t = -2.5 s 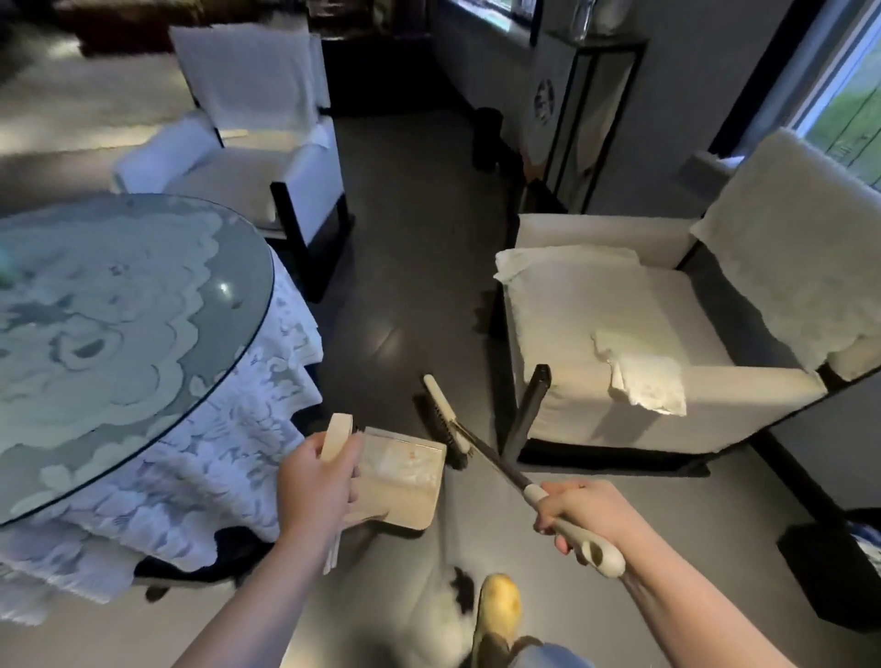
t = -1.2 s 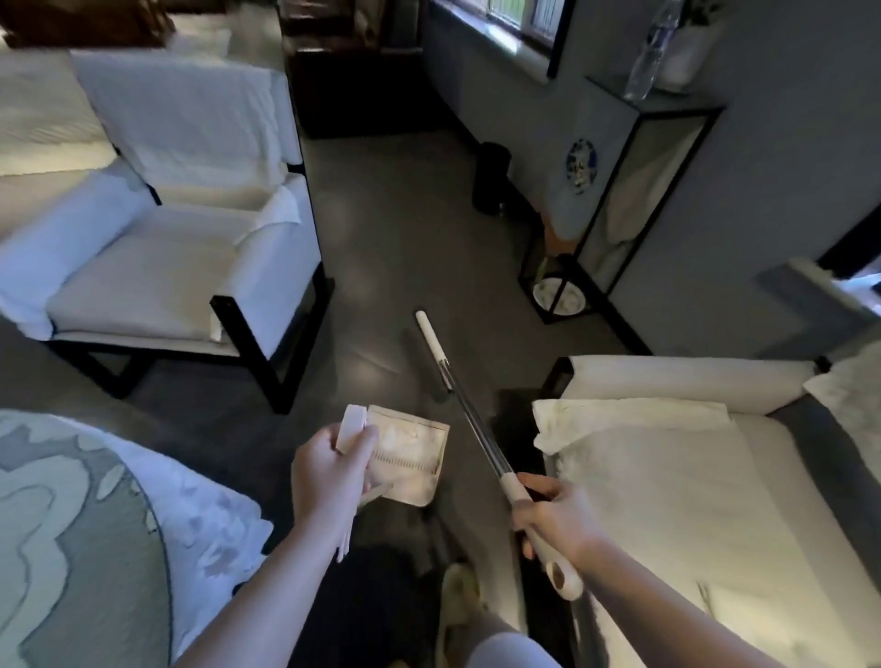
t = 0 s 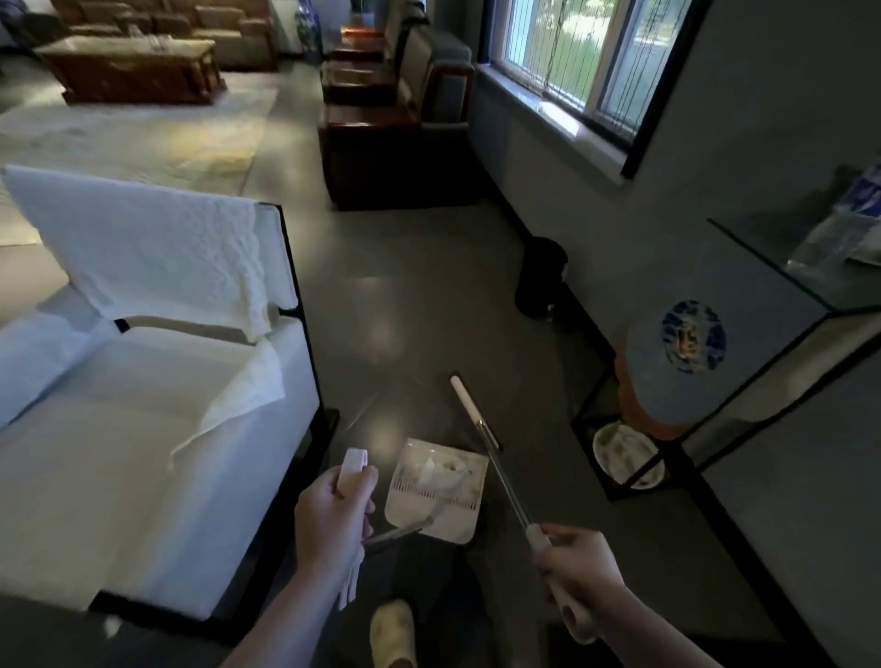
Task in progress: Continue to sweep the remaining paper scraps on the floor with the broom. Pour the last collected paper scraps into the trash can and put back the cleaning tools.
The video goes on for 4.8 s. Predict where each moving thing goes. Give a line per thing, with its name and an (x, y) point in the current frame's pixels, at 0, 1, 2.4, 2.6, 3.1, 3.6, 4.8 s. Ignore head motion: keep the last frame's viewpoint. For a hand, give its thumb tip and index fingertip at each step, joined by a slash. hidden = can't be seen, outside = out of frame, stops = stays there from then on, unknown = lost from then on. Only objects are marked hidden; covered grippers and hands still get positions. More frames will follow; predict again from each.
broom with cream head and metal pole: (504, 479) (531, 272) (528, 198) (533, 201) (550, 214) (559, 221) (565, 196)
long-handled beige dustpan: (434, 493) (458, 240) (492, 172) (498, 173) (508, 179) (513, 188) (506, 190)
small black trash can: (541, 277) (541, 277) (541, 277) (541, 277) (541, 277) (541, 246) (509, 245)
pile of white paper scraps: (443, 472) (461, 233) (496, 170) (502, 170) (512, 177) (519, 185) (511, 188)
left hand: (370, 469)/(373, 497) (431, 225)/(430, 234) (472, 162)/(469, 166) (479, 163)/(476, 166) (492, 170)/(490, 172) (496, 175)/(494, 178) (490, 181)/(488, 182)
right hand: (528, 569)/(523, 535) (538, 307)/(535, 300) (532, 212)/(538, 213) (546, 216)/(548, 219) (558, 227)/(563, 232) (561, 234)/(566, 238) (565, 210)/(573, 212)

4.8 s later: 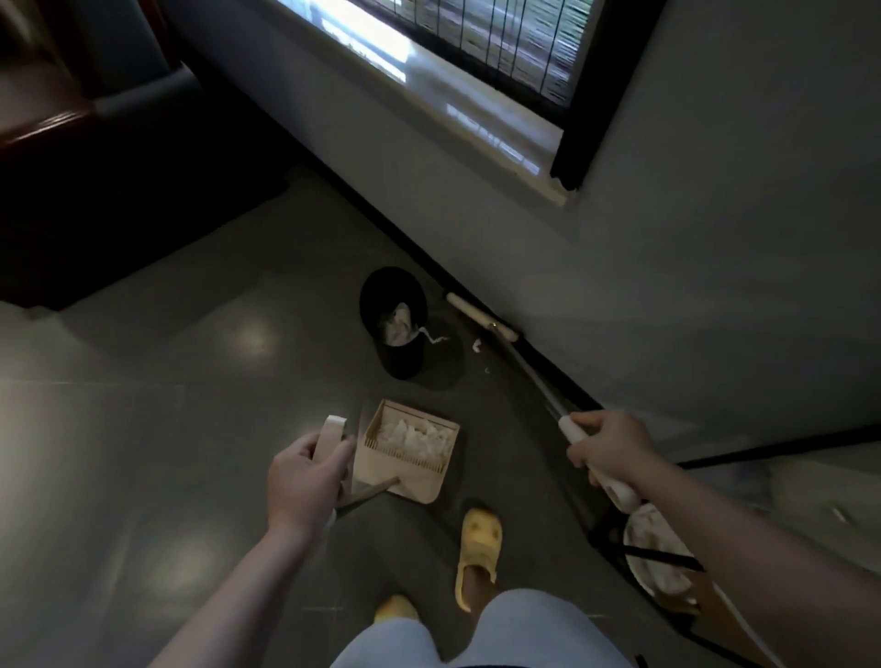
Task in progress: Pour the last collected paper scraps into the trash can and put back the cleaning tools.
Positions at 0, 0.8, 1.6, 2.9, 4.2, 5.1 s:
broom with cream head and metal pole: (534, 379) (543, 400) (555, 446) (423, 540) (467, 521) (409, 502)
long-handled beige dustpan: (405, 455) (398, 451) (385, 455) (301, 475) (316, 499) (288, 502)
pile of white paper scraps: (413, 439) (406, 438) (399, 444) (311, 463) (330, 486) (303, 488)
left hand: (350, 443)/(351, 461) (340, 450)/(333, 463) (320, 422)/(315, 435) (289, 402)/(270, 421) (282, 426)/(267, 441) (267, 501)/(258, 528)
right hand: (569, 458)/(567, 416) (601, 481)/(586, 442) (622, 551)/(607, 505) (471, 661)/(473, 603) (514, 630)/(505, 560) (425, 605)/(418, 564)

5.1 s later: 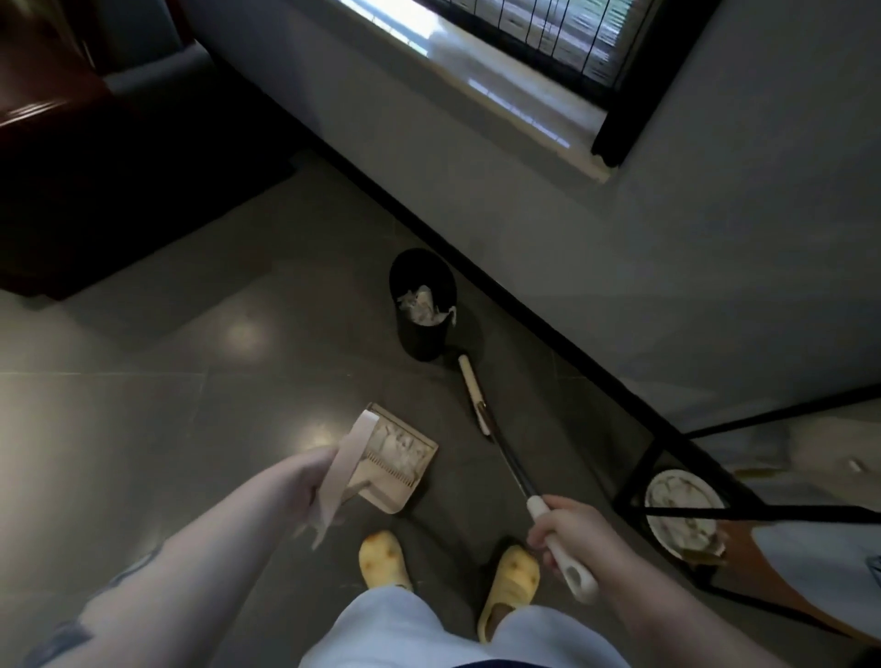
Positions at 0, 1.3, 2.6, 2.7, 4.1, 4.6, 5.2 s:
broom with cream head and metal pole: (507, 456) (524, 468) hidden hidden hidden (629, 469) (602, 478)
long-handled beige dustpan: (385, 463) (379, 417) hidden hidden hidden (486, 292) (433, 306)
pile of white paper scraps: (398, 449) (385, 401) hidden hidden (426, 307) stops
left hand: (365, 462)/(360, 487) (402, 550)/(401, 555) unknown
right hand: (536, 546)/(523, 512) (568, 517)/(567, 521) unknown

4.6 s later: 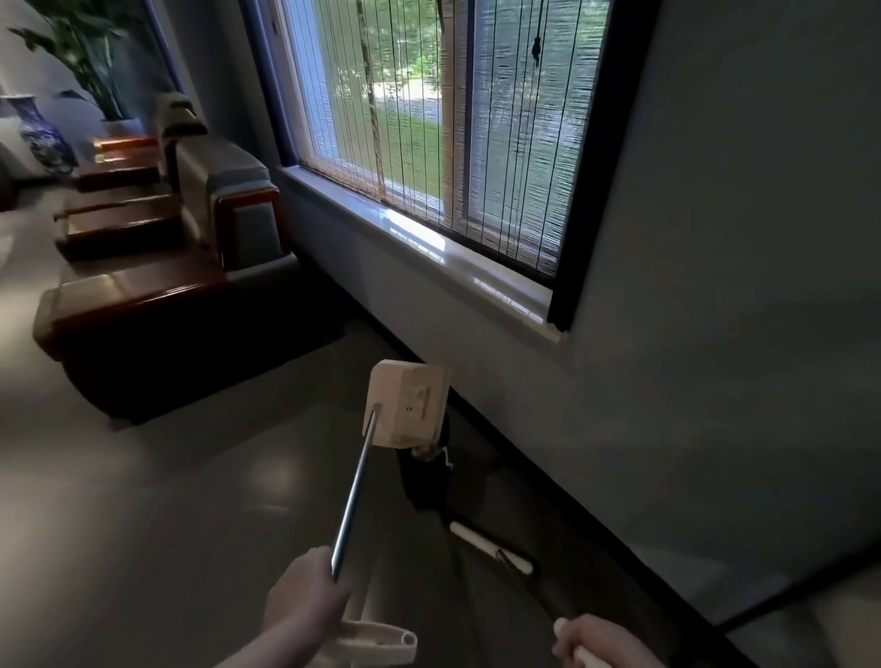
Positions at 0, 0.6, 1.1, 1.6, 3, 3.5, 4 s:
broom with cream head and metal pole: (523, 580) (469, 565) (433, 538) (412, 556) (392, 542) (386, 554) (450, 607)
long-handled beige dustpan: (405, 405) (364, 413) (344, 413) (317, 404) (230, 486) (287, 528) (350, 573)
left hand: (344, 573)/(340, 574) (292, 596)/(287, 594) (258, 580)/(254, 579) (233, 569)/(233, 566) (192, 584)/(185, 592) unknown
right hand: outside outside outside/(447, 624) outside/(423, 637) outside/(396, 622) outside/(393, 635) outside

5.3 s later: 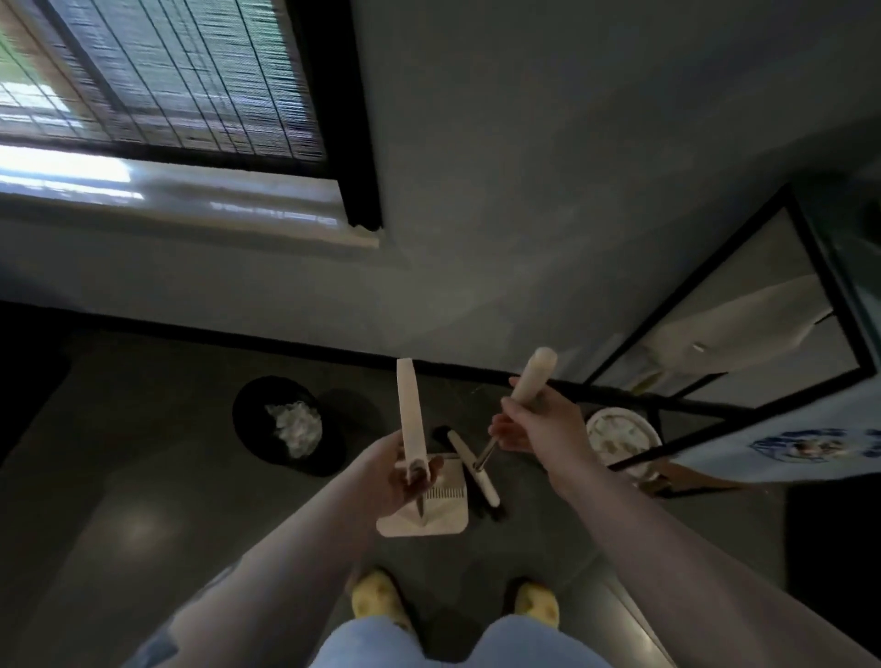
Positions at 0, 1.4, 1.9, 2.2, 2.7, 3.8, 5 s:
broom with cream head and metal pole: (496, 441) (527, 457) (514, 450) (479, 457) (445, 431) (459, 450) (478, 397)
long-handled beige dustpan: (424, 499) (430, 490) (429, 449) (431, 447) (440, 453) (459, 457) (464, 448)
left hand: (413, 435)/(420, 454) (411, 382)/(417, 387) (448, 374)/(449, 380) (437, 376)/(443, 383) (443, 393)/(453, 400) (468, 394)/(480, 400) (466, 390)/(478, 391)
right hand: (505, 403)/(506, 390) (541, 399)/(540, 381) (535, 383)/(535, 354) (486, 382)/(488, 352) (452, 372)/(455, 343) (468, 388)/(473, 364) (475, 394)/(466, 369)

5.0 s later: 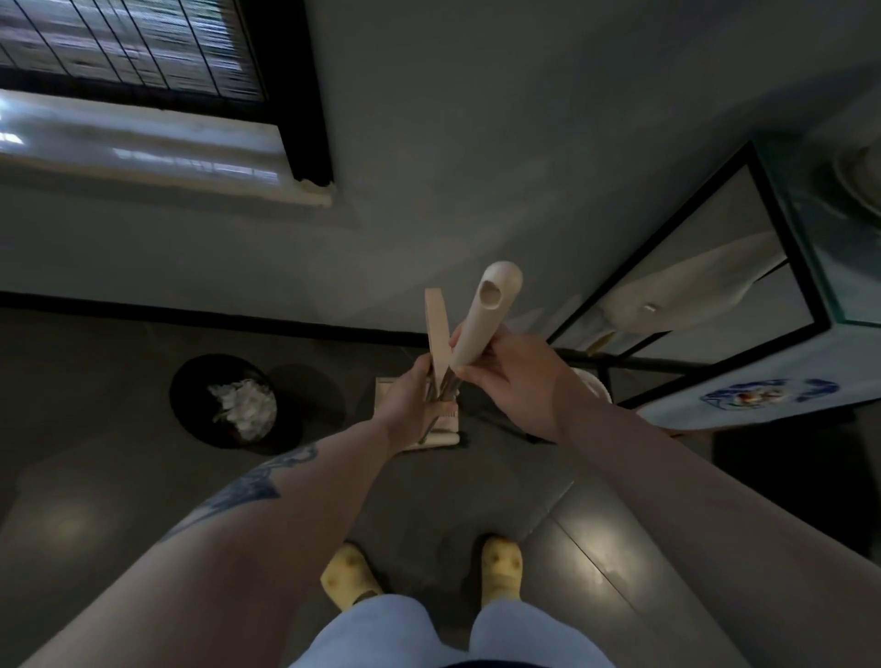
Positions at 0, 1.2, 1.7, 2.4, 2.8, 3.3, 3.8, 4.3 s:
broom with cream head and metal pole: (457, 369) (455, 365) (453, 348) (427, 355) (422, 363) (416, 417) stops
long-handled beige dustpan: (429, 417) (430, 412) (433, 396) (423, 397) (421, 396) (417, 416) stops
left hand: (440, 361)/(451, 361) (457, 389)/(453, 363) (461, 356)/(457, 348) (434, 363)/(435, 346) (430, 370)/(429, 357) (390, 327)/(375, 280) (236, 470)/(203, 450) (303, 505)/(282, 440)
right hand: (458, 367)/(447, 340) (455, 367)/(449, 334) (457, 333)/(459, 306) (431, 312)/(430, 289) (429, 320)/(432, 297) (480, 338)/(493, 273) (621, 482)/(628, 382) (567, 505)/(567, 419)

